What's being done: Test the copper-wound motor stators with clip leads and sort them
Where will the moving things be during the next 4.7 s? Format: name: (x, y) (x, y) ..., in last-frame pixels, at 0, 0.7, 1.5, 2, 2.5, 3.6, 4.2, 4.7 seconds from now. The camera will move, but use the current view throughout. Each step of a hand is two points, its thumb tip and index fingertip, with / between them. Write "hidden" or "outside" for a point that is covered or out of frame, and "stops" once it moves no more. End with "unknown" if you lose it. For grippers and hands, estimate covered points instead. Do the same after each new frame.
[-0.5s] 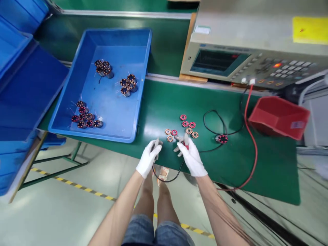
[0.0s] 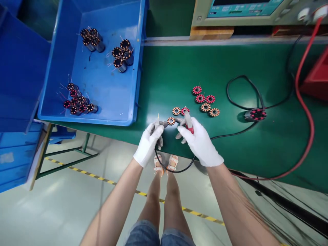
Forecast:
test clip with red lead: (189, 122) (183, 124) (183, 125) (183, 125) (182, 125) (181, 121) (177, 127) (176, 129)
left hand: (164, 124)/(165, 126) (161, 129)/(163, 121) (159, 130)/(160, 122) (158, 126)/(161, 118) (160, 127)/(161, 121) (163, 127)/(156, 129) stops
right hand: (178, 126)/(178, 124) (177, 125)/(185, 115) (177, 125)/(185, 117) (177, 125)/(185, 117) (177, 125)/(184, 119) (177, 122)/(185, 114) (174, 128)/(179, 118) (173, 129)/(178, 119)

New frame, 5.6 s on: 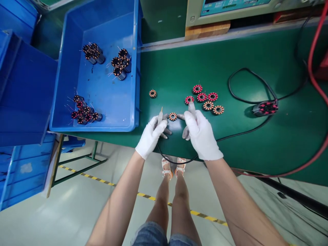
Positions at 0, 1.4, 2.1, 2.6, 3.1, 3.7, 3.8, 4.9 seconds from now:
test clip with black lead: (160, 118) (155, 130) (155, 131) (156, 131) (155, 131) (155, 130) (152, 131) (150, 126)
test clip with red lead: hidden (177, 124) (177, 124) (178, 126) (180, 128) (182, 129) (193, 122) (179, 127)
copper-wound stator: hidden (166, 124) (166, 124) (166, 124) (166, 124) (165, 124) (165, 124) (151, 97)
left hand: (166, 120)/(167, 116) (161, 134)/(157, 132) (161, 134)/(158, 130) (161, 134)/(158, 130) (161, 134)/(158, 130) (159, 134)/(156, 133) (161, 136)/(158, 137) (158, 128)/(157, 124)

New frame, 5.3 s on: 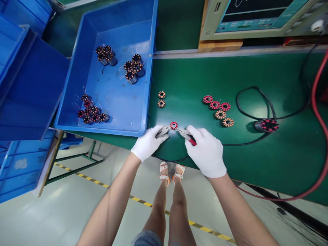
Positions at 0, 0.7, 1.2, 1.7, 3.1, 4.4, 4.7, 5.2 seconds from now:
test clip with black lead: (163, 131) (164, 132) (164, 133) (164, 133) (164, 123) (162, 131) stops
test clip with red lead: (187, 136) (189, 134) (184, 124) (186, 127) (223, 107) (184, 126) stops
red-wound stator: (174, 126) (174, 126) (174, 126) (174, 126) (164, 106) (156, 103) stops
red-wound stator: (208, 99) (208, 99) (208, 99) (208, 99) (207, 99) (171, 123) stops
left hand: (167, 136)/(166, 131) (168, 136)/(166, 133) (168, 136)/(167, 132) (168, 136)/(167, 132) (176, 128)/(175, 130) (166, 134)/(165, 130) stops
right hand: (190, 138)/(187, 128) (191, 136)/(189, 126) (190, 124)/(183, 116) (192, 126)/(185, 118) (208, 111)/(212, 111) (182, 127)/(185, 120) stops

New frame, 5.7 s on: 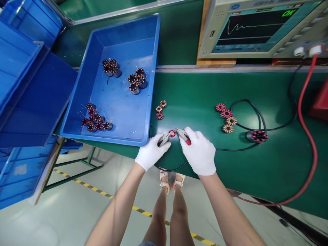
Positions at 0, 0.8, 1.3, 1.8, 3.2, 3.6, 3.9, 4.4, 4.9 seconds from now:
test clip with red lead: (184, 136) (185, 141) (184, 140) (184, 139) (191, 138) (189, 139) (187, 136) stops
red-wound stator: (172, 133) (172, 133) (172, 133) (172, 133) (165, 115) stops
copper-wound stator: (228, 128) (228, 128) (228, 128) (228, 128) (179, 134) (174, 134) stops
left hand: (169, 143)/(167, 141) (169, 142)/(166, 140) (169, 143)/(166, 141) (169, 143)/(167, 141) (175, 148)/(173, 144) (169, 144)/(166, 139) (169, 144)/(167, 139) (171, 145)/(168, 142) (172, 145)/(168, 143)
right hand: (183, 137)/(184, 130) (184, 141)/(185, 133) (185, 142)/(186, 135) (185, 140)/(186, 134) (182, 141)/(185, 138) (184, 141)/(186, 138) (190, 137)/(188, 131) stops

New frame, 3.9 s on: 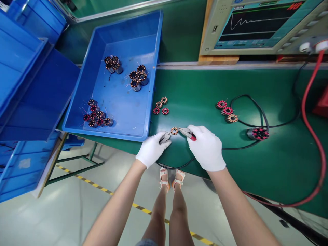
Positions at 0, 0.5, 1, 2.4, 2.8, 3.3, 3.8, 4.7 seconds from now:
test clip with red lead: (188, 133) (186, 134) (187, 134) (185, 132) (188, 134) (185, 128) (186, 131) (182, 126)
left hand: (169, 141)/(167, 136) (171, 142)/(168, 139) (171, 142)/(168, 139) (172, 141)/(166, 143) (172, 141)/(168, 142) (173, 140)/(168, 142) (172, 141)/(167, 142) (173, 142)/(165, 144)
right hand: (190, 134)/(188, 129) (189, 136)/(186, 129) (190, 135)/(187, 128) (189, 134)/(186, 128) (192, 136)/(189, 130) (190, 132)/(188, 126) (189, 133)/(187, 127) (191, 123)/(185, 123)

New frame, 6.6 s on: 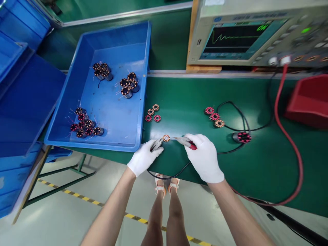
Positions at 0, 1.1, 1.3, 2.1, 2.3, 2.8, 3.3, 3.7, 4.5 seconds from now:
test clip with black lead: (156, 144) (158, 150) (160, 151) (162, 150) (163, 150) (163, 150) (163, 150) (163, 150) (161, 148)
test clip with red lead: (186, 142) (180, 146) (189, 148) (187, 150) (188, 150) (188, 149) (186, 144) (186, 142) (192, 134)
copper-wound stator: (166, 138) (155, 120) stops
copper-wound stator: (219, 124) (172, 144) (171, 144) (172, 144) (172, 143) (171, 143) (172, 144) (172, 144) (169, 142)
left hand: (162, 148)/(159, 148) (166, 154)/(164, 149) (164, 154)/(163, 148) (167, 155)/(166, 147) (167, 154)/(166, 147) (167, 154)/(165, 147) (167, 154)/(165, 147) (167, 154)/(165, 148) (165, 154)/(163, 150)
right hand: (188, 142)/(184, 138) (172, 148)/(178, 142) (178, 150)/(186, 143) (182, 151)/(185, 144) (182, 150)/(186, 143) (184, 148)/(187, 141) (187, 144)/(183, 136) (187, 143)/(183, 135) (190, 135)/(191, 133)

